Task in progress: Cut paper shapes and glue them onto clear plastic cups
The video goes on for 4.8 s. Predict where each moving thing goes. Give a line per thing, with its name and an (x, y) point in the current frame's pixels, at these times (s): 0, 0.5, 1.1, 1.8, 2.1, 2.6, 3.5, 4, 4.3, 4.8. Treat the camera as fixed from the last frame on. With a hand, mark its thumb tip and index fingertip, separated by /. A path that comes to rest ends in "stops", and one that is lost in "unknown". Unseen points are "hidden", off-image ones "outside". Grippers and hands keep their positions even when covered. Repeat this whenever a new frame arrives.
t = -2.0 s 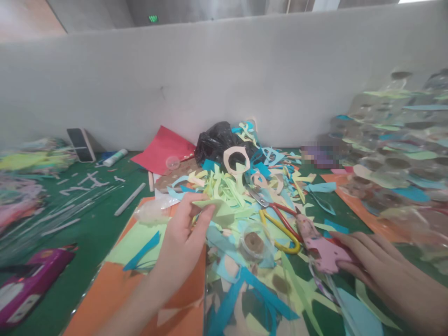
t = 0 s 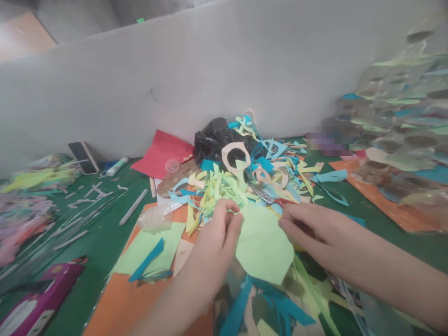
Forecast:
light green paper cutout: (263, 245) (268, 246) (254, 252) stops
left hand: (239, 214)/(237, 219) (244, 214)/(242, 221) (221, 205)/(229, 213) (220, 204)/(228, 213) (218, 205)/(226, 214) (214, 203)/(222, 212) (217, 205)/(222, 213) (219, 206)/(224, 214) stops
right hand: (280, 220)/(300, 239) (290, 229)/(293, 243) (242, 306)/(239, 227) (244, 300)/(242, 233) (244, 310)/(242, 237) (246, 310)/(242, 236) (245, 293)/(244, 239) stops

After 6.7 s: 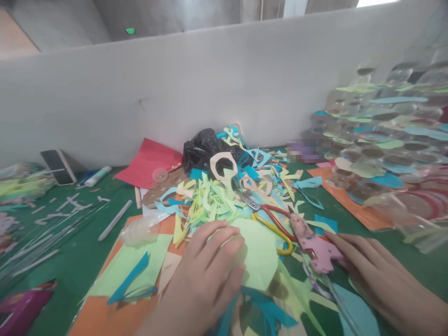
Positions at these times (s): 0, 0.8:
right hand: (349, 264)/(327, 241) (292, 231)/(283, 222)

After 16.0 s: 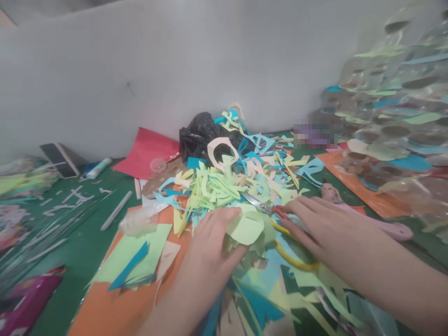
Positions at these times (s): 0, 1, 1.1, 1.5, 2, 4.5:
light green paper cutout: (246, 225) (211, 200) (210, 196) (201, 154) (260, 117) (261, 119)
clear plastic cup: hidden (232, 233) (232, 231) (219, 199) (265, 159) (260, 128)
red and yellow scissors: hidden (273, 230) (273, 230) (267, 227) (275, 220) (275, 220)
left hand: (238, 236)/(238, 214) (222, 220)/(200, 185) (223, 217)/(200, 180) (220, 176)/(193, 139) (276, 140)/(250, 109) unknown

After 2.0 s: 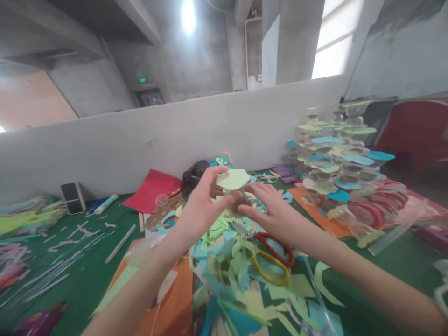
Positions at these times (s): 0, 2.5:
light green paper cutout: (232, 178) (249, 162)
clear plastic cup: (236, 198) (249, 168)
right hand: (240, 205)/(239, 199) (245, 171)/(249, 169)

